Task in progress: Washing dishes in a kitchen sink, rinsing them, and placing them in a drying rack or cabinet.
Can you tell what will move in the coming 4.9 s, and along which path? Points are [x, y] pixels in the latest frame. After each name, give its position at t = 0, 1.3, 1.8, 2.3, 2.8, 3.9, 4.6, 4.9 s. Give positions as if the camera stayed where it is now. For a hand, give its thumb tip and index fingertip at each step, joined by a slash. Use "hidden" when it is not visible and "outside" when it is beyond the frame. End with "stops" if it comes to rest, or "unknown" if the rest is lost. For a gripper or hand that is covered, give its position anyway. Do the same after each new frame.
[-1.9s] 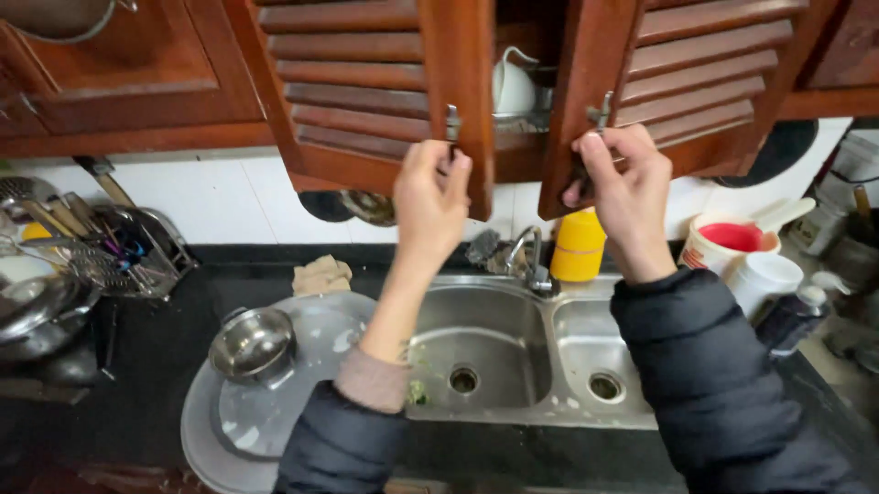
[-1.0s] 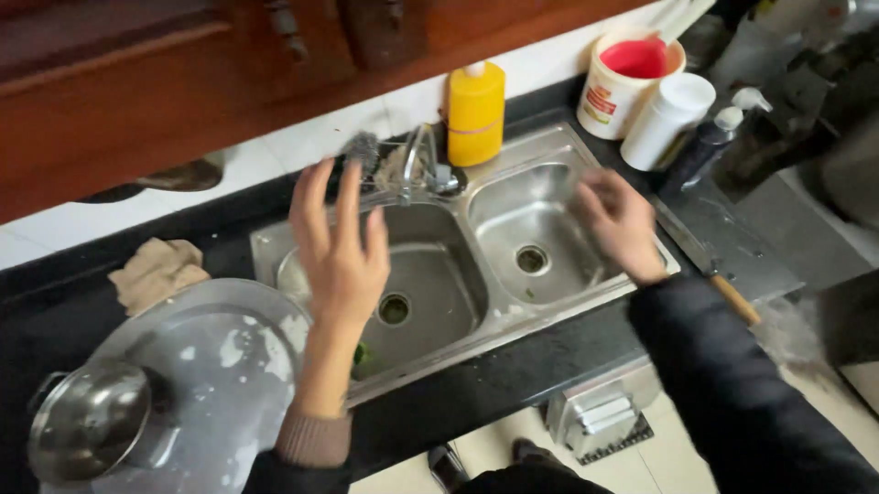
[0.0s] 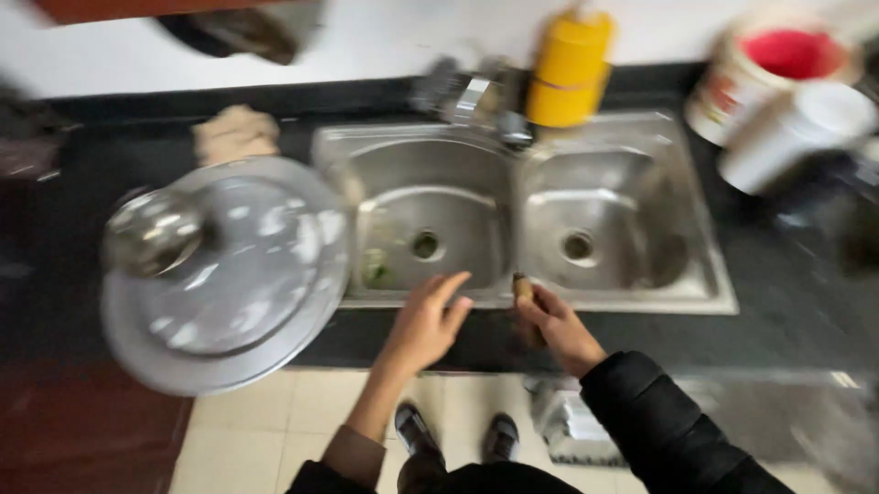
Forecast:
wooden-handled kitchen knife: [525, 302] outside outside hidden hidden hidden hidden hidden
small two-handled steel pot: [155, 233] [155, 233] [155, 233] [155, 233] [184, 230] [358, 196] [454, 181] [450, 184]
chrome faucet lever: [514, 128] [514, 128] [514, 128] [514, 128] [514, 128] [514, 128] [535, 122] [534, 119]
left hand: [464, 301]/[466, 273] outside outside outside [165, 248]/[165, 251] [333, 224]/[334, 235] [428, 208]/[428, 226] [426, 212]/[427, 230]
right hand: [518, 302]/[514, 300] outside [26, 182]/[38, 188] [92, 191]/[99, 194] [275, 220]/[289, 215] [540, 159]/[550, 161] [540, 132]/[540, 128] [539, 132]/[539, 125]

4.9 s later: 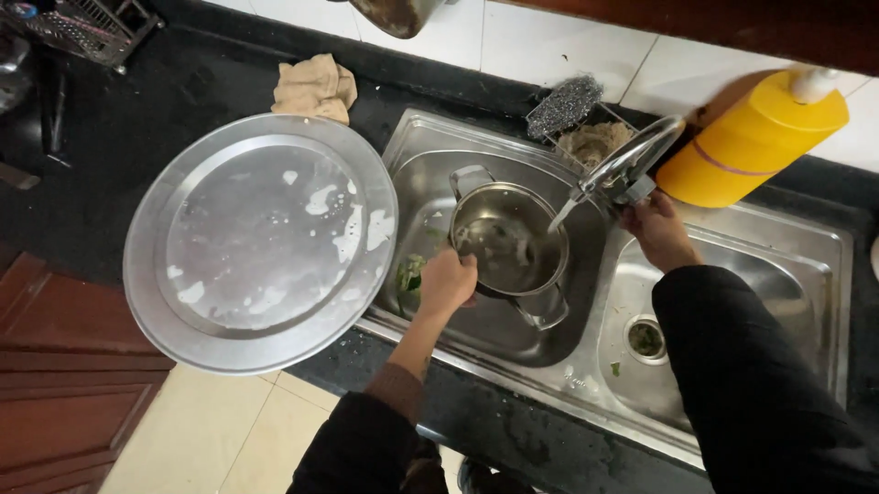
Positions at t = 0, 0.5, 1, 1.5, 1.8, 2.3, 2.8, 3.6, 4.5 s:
small two-handled steel pot: [508, 240] [496, 225] [496, 240] [515, 262] [528, 259] [516, 281] [520, 260] [484, 259] [523, 265]
left hand: [469, 258]/[464, 277] [468, 223]/[445, 198] [492, 220]/[480, 211] [570, 216]/[572, 232] [478, 244]/[453, 213] [466, 276]/[458, 284] [468, 259]/[467, 254] [509, 200]/[520, 196] [487, 247]/[468, 240]
right hand: [636, 199]/[639, 189] [518, 273]/[506, 289] [539, 244]/[549, 262] [567, 266]/[576, 280] [576, 277]/[581, 284] [552, 299]/[558, 312] [560, 287]/[558, 297] [489, 304]/[479, 306] [562, 295]/[584, 275]

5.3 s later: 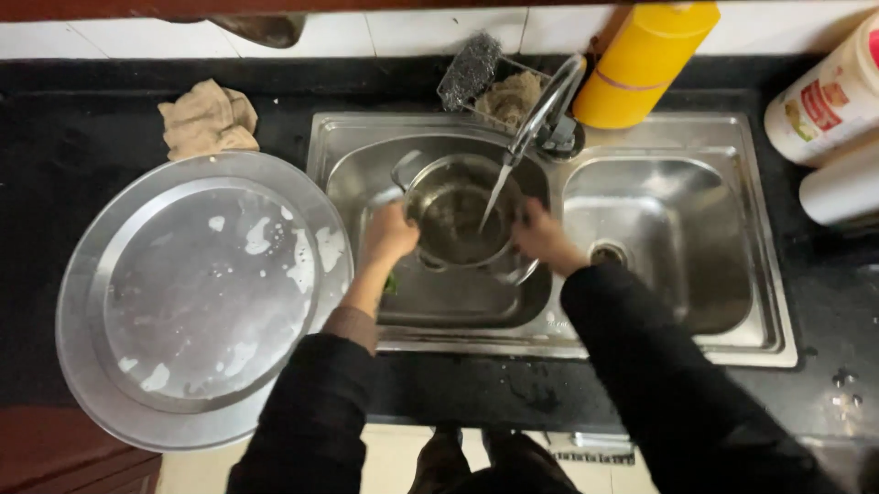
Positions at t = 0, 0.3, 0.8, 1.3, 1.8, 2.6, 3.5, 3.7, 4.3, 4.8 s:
small two-handled steel pot: [463, 211] [488, 223] [492, 216] [482, 213] [469, 228] [460, 235] [453, 215] [440, 213] [430, 199] [407, 212]
left hand: [417, 225]/[407, 220] [437, 235]/[428, 228] [440, 231]/[430, 222] [432, 225]/[422, 212] [427, 235]/[411, 218] [421, 234]/[406, 223] [420, 221]/[409, 204] [411, 229]/[403, 203] [397, 215]/[402, 226] [372, 249]/[370, 260]
right hand: [515, 223]/[523, 200] [530, 236]/[537, 220] [536, 225]/[542, 214] [531, 231]/[537, 217] [516, 247]/[523, 233] [505, 258]/[505, 248] [572, 133]/[570, 128] [569, 131]/[567, 135] [497, 201]/[478, 223] [482, 215]/[474, 215]

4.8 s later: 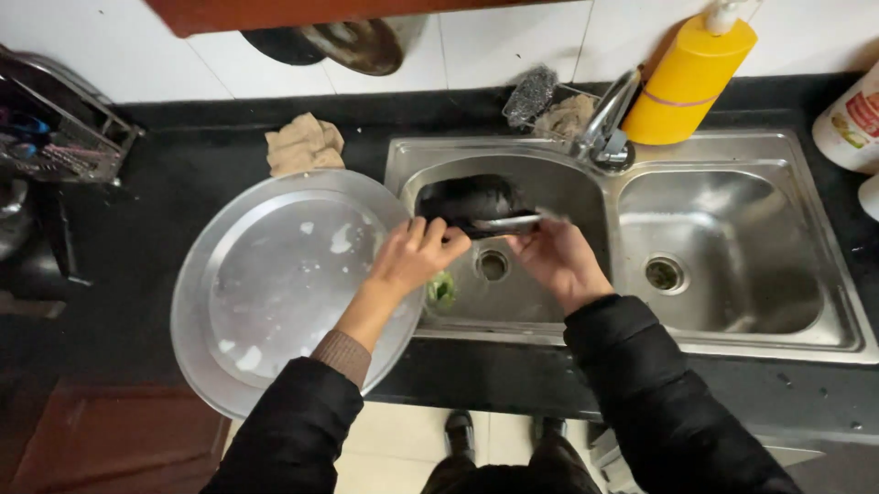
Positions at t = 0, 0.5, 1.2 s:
small two-handled steel pot: [474, 206] [432, 227] [230, 199]
left hand: [448, 230]/[445, 241] [349, 268]/[354, 256] [160, 172]/[152, 163]
right hand: [537, 215]/[531, 213] [488, 239]/[489, 232] [306, 243]/[311, 222]

